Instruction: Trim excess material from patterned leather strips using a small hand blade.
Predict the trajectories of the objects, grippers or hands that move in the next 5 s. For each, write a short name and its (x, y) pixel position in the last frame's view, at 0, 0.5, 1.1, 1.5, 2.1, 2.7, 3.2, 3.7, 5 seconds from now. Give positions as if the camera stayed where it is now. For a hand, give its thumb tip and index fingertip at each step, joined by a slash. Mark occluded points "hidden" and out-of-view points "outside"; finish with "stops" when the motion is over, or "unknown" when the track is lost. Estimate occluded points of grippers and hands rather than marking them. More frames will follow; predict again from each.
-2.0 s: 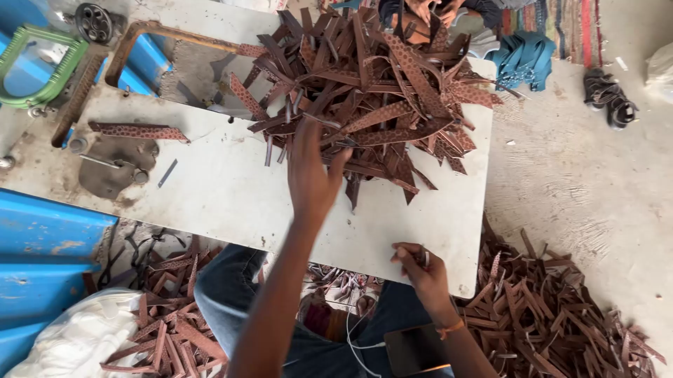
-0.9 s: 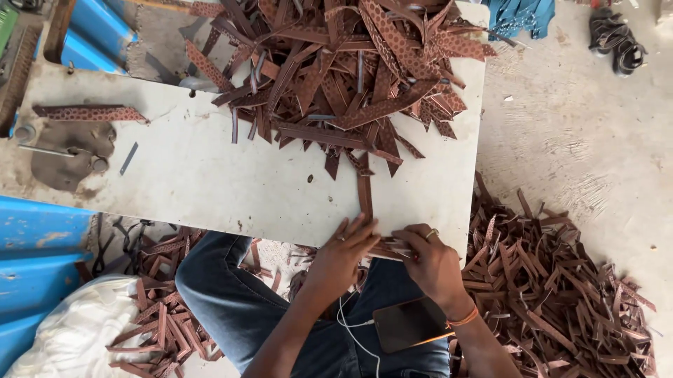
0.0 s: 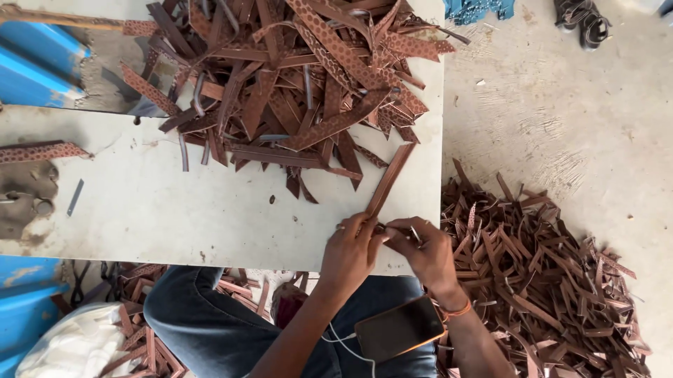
small red-handled thread snips: (414, 235) (429, 253) (428, 246) (423, 253) (390, 248) (389, 238) (380, 232) stops
brown V-shaped leather strap: (373, 212) (378, 219) (377, 224) (374, 227) (377, 225) (378, 223) (373, 221) stops
left hand: (383, 236)/(373, 220) (373, 238)/(369, 231) (375, 242)/(373, 232) (374, 239)/(373, 235) (368, 233)/(367, 230) (371, 230)/(369, 228) (362, 227)/(363, 225) (367, 230)/(364, 226) (365, 235)/(362, 230)
right hand: (395, 232)/(395, 225) (404, 247)/(401, 238) (407, 234)/(410, 227) (402, 243)/(405, 234) (393, 247)/(393, 232) (395, 245)/(390, 231) (389, 239)/(383, 227) stops

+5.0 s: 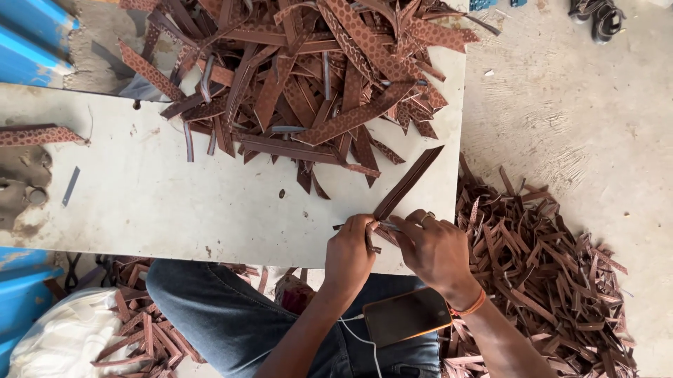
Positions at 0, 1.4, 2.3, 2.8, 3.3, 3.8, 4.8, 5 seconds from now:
small red-handled thread snips: (390, 226) (390, 229) (391, 224) (403, 256) (336, 316) (413, 234) (518, 262) (440, 253)
brown V-shaped leather strap: (289, 149) (289, 149) (289, 149) (289, 149) (289, 149) (317, 154) (376, 226) (380, 229)
left hand: (373, 228)/(370, 223) (353, 223)/(351, 220) (332, 212)/(334, 212) (243, 279)/(256, 276) (331, 292)/(321, 267) (324, 164)/(322, 139) (380, 236)/(370, 223) (380, 233)/(368, 214)
right hand: (398, 230)/(392, 220) (389, 234)/(393, 222) (388, 229)/(388, 215) (394, 253)/(395, 238) (335, 307)/(308, 297) (394, 231)/(381, 228) (491, 240)/(504, 226) (418, 242)/(423, 233)

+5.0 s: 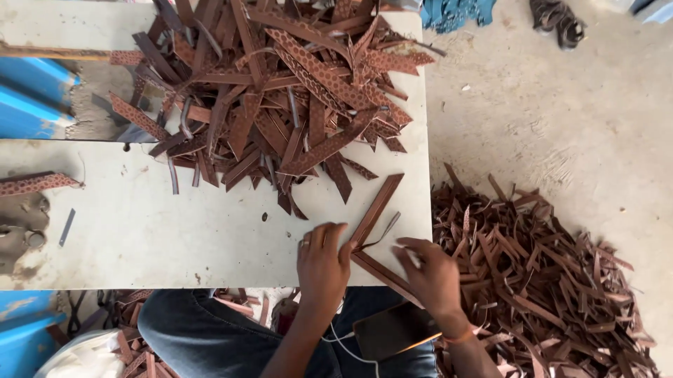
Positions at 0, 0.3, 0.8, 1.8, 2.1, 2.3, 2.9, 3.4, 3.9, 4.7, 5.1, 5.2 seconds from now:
small red-handled thread snips: (416, 259) (382, 241) (376, 257) (366, 252) (367, 251) (365, 250) (365, 249) (367, 246) (368, 245) hidden hidden hidden
left hand: (356, 245)/(343, 228) (362, 256)/(356, 244) (350, 245)/(348, 245) (349, 247)/(348, 237) (351, 245)/(350, 239) (352, 246)/(349, 236) (350, 246)/(348, 240) (353, 250)/(348, 240) (349, 258)/(350, 249) (354, 253)/(350, 250) (351, 261)/(353, 252) (350, 260)/(350, 251)
right hand: (395, 250)/(400, 242) (371, 239)/(377, 235) (365, 273)/(380, 243) (376, 257)/(369, 242) (376, 254)/(369, 243) (372, 253)/(367, 241) (375, 253)/(371, 241) (376, 250)/(368, 237) (373, 249)/(370, 239) (376, 251)/(374, 239) (376, 250)/(368, 242) (379, 250)/(365, 235)

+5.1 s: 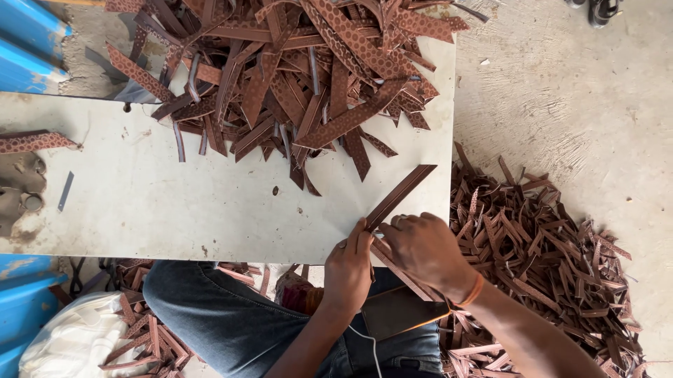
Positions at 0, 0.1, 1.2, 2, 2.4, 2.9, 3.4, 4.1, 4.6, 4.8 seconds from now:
brown V-shaped leather strap: (372, 224) (371, 223) (368, 220) (370, 220) (371, 219) (364, 221) (364, 220) (365, 219) (360, 223) (358, 223)
left hand: (363, 248)/(366, 239) (361, 247)/(363, 238) (358, 228)/(353, 229) (362, 234)/(359, 230) (363, 234)/(359, 230) (349, 227)/(352, 224) (346, 228)/(349, 224) (348, 229)/(351, 226) (350, 231)/(349, 227) (346, 230)/(342, 226)

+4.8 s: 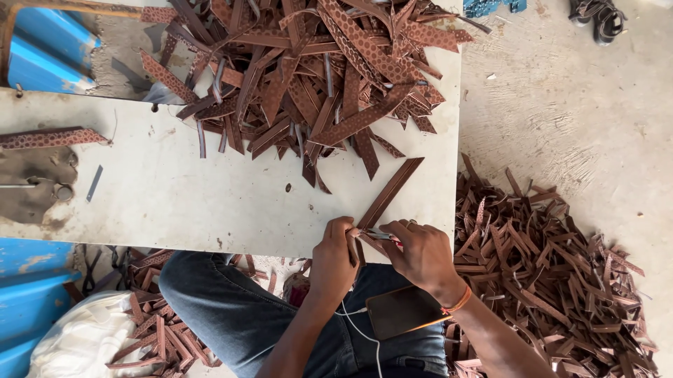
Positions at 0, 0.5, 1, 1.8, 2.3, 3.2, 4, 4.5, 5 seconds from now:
small red-handled thread snips: (383, 235) (374, 235) (374, 230) outside (389, 133) (477, 246) (411, 251) (411, 239) (405, 230)
brown V-shaped leather strap: (366, 224) (366, 226) (365, 223) outside hidden hidden hidden hidden hidden
spotted brown V-shaped leather strap: (365, 118) (365, 118) (365, 118) (365, 118) (383, 95) (389, 222) (393, 218) stops
left hand: (354, 230)/(350, 226) (351, 231)/(347, 227) (344, 229)/(344, 224) (317, 284)/(317, 268) (353, 277)/(351, 275) (392, 222)/(383, 206) (388, 236)/(389, 224) (387, 224)/(383, 228) (389, 222)/(383, 225)
right hand: (386, 240)/(387, 233) (378, 238)/(382, 235) (382, 232)/(378, 228) (270, 371)/(247, 345) (393, 137)/(390, 112) (459, 236)/(459, 230) (401, 243)/(399, 230) (411, 243)/(413, 227) (410, 238)/(410, 225)

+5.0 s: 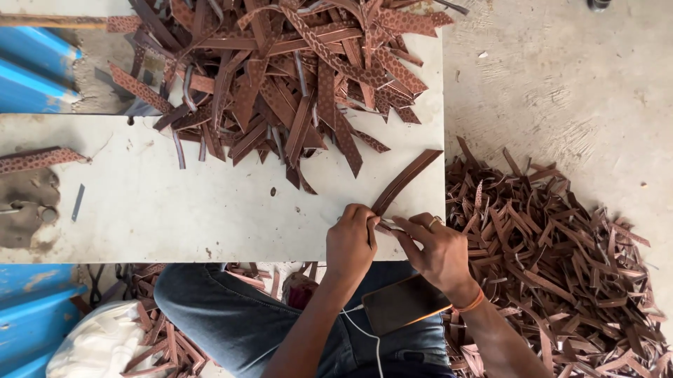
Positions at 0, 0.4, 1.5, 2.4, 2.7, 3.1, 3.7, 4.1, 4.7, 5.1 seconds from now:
small red-handled thread snips: (392, 225) (391, 225) (388, 222) (388, 224) (387, 224) (390, 225) (391, 227) (386, 223) (387, 226) (379, 224)
left hand: (376, 217)/(371, 221) (376, 217)/(371, 220) (373, 216)/(368, 218) (370, 216)/(365, 217) (374, 221)/(368, 221) (370, 220)/(365, 220) (359, 218)/(359, 218) stops

